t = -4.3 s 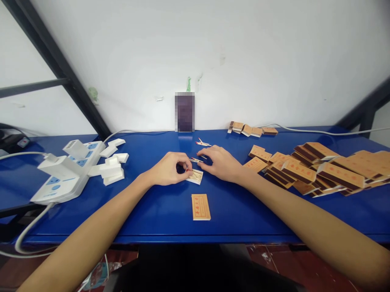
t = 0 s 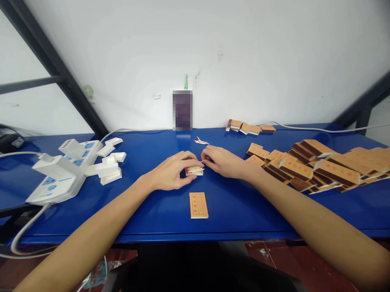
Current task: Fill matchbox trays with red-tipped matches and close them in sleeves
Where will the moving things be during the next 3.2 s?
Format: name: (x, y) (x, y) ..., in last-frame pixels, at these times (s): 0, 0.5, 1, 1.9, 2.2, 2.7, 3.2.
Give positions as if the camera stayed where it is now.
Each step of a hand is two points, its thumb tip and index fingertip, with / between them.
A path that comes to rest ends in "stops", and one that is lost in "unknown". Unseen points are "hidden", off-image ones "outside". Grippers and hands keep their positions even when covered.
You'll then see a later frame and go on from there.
white matchbox tray: (194, 171) (193, 173) (191, 169) (190, 163) stops
orange matchbox sleeve: (198, 205) (198, 205) (198, 205) (198, 199) (207, 172) (205, 162) (204, 161)
single red-tipped match: hidden (201, 156) (191, 164) hidden hidden hidden hidden
left hand: (194, 176)/(204, 168) (193, 177)/(204, 171) (192, 174)/(192, 164) (190, 166)/(196, 164) (189, 166)/(195, 160) (187, 167)/(192, 156) (187, 166)/(190, 156)
right hand: (204, 160)/(205, 164) (207, 154)/(206, 157) (199, 168)/(201, 170) (196, 213)/(188, 195) (207, 183)/(199, 170) (208, 171)/(200, 158) (209, 168)/(202, 160)

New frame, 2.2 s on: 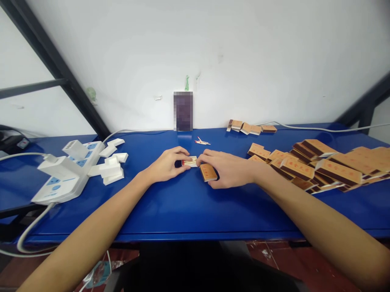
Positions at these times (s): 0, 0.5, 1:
orange matchbox sleeve: (208, 172) (206, 163) (205, 161)
right hand: (208, 183)/(200, 170) (209, 171)/(201, 158) (210, 168)/(203, 160)

